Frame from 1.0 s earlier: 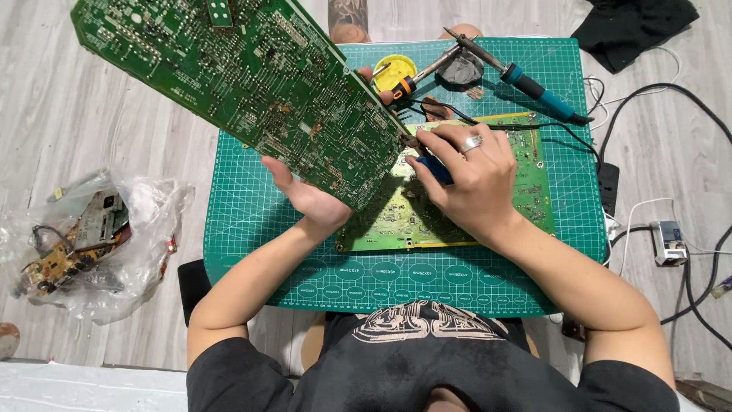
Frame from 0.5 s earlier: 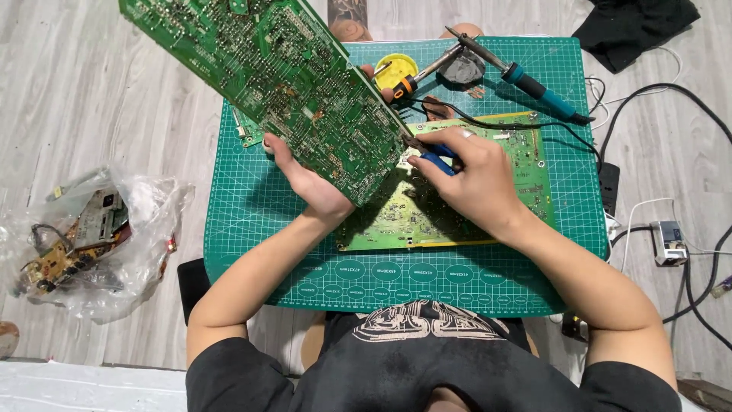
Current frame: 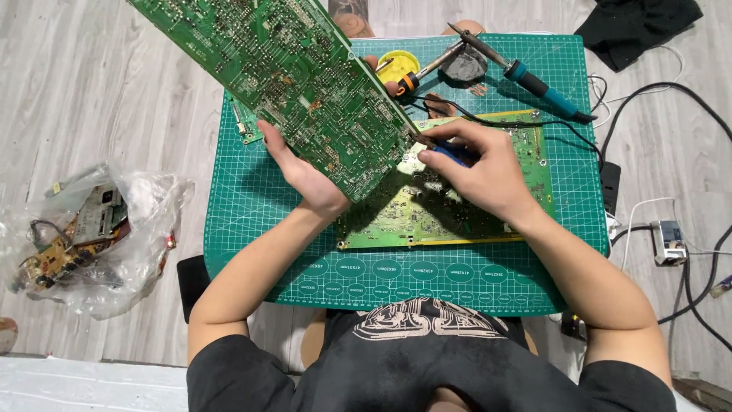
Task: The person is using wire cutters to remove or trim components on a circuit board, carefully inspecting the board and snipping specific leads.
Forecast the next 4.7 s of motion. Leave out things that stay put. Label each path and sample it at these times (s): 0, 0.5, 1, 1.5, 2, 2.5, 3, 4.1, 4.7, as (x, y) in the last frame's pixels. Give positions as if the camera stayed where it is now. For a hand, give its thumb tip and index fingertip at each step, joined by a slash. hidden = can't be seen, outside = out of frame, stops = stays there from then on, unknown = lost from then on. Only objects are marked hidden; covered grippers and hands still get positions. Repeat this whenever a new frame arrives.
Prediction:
left hand: (262, 118)/(330, 57) (268, 134)/(335, 59) (272, 139)/(335, 62) (272, 132)/(339, 59) (256, 117)/(332, 49) (264, 129)/(326, 62) (269, 132)/(342, 61) stops
right hand: (426, 160)/(425, 141) (423, 154)/(432, 131) (420, 150)/(429, 127) (426, 158)/(430, 146) (437, 153)/(436, 138) stops

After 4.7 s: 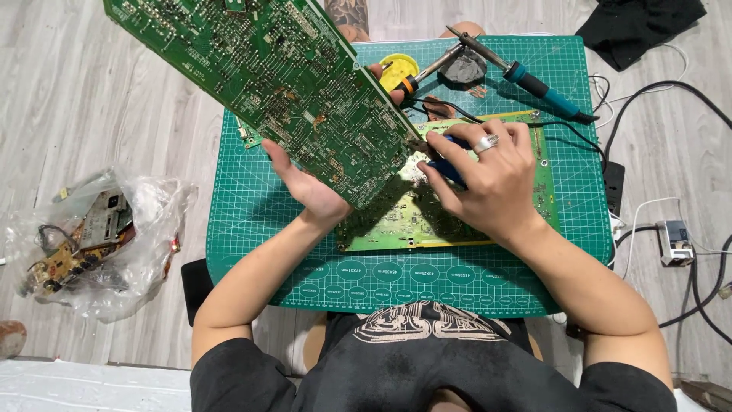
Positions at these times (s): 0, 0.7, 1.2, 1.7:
long dark green circuit board: (268, 78) (319, 65) (329, 61) (321, 64)
left hand: (264, 135)/(335, 65) (281, 97)/(371, 61) (285, 92)/(377, 63) (283, 90)/(368, 63)
right hand: (425, 158)/(432, 136) (430, 154)/(431, 139) (436, 159)/(426, 141) (426, 165)/(424, 150)

